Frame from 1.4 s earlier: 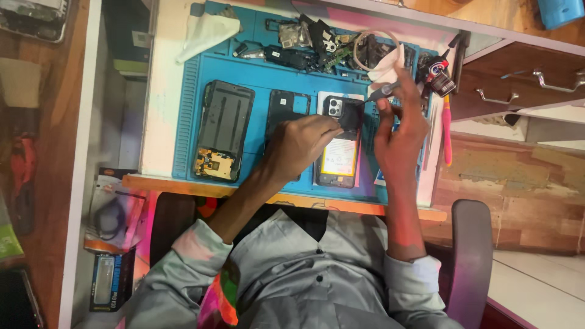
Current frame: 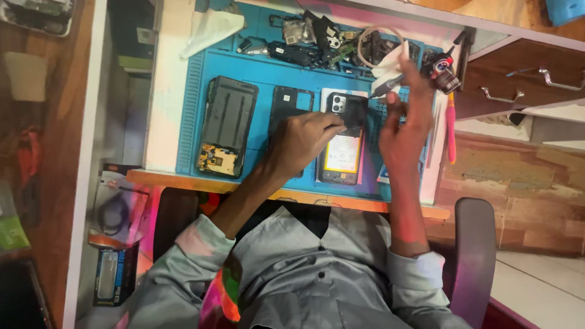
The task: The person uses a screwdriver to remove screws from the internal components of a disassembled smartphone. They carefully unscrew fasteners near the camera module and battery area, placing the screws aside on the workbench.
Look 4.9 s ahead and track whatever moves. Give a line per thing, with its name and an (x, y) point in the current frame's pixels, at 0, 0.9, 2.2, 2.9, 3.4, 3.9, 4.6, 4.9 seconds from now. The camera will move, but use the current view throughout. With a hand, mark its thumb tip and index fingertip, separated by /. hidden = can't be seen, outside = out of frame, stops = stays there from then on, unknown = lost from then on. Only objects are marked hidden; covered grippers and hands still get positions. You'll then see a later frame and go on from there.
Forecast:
silver precision screwdriver: (388, 87) (396, 94) (382, 112) (405, 104) (403, 104) (399, 106) (379, 115) (377, 116)
right hand: (400, 95)/(403, 56) (387, 97)/(435, 74) (371, 117)/(421, 87) (395, 105)/(438, 79) (393, 103)/(437, 78) (391, 105)/(433, 81) (382, 119)/(389, 98) (389, 122)/(383, 94)

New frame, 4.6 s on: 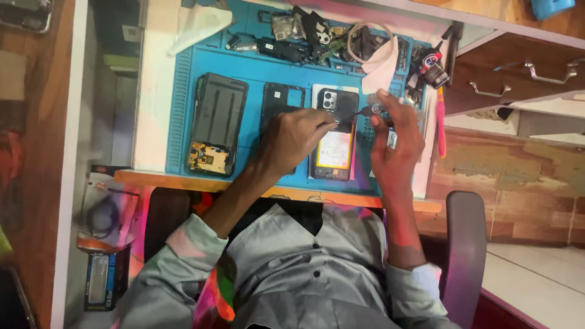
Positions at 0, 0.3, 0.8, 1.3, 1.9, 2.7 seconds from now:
silver precision screwdriver: (371, 110) (369, 111) (372, 109) (377, 107) (377, 113) (381, 119)
right hand: (374, 113)/(381, 92) (381, 116)/(375, 88) (381, 116)/(385, 84) (382, 115)/(398, 82) (366, 121)/(411, 91) (368, 126)/(415, 100)

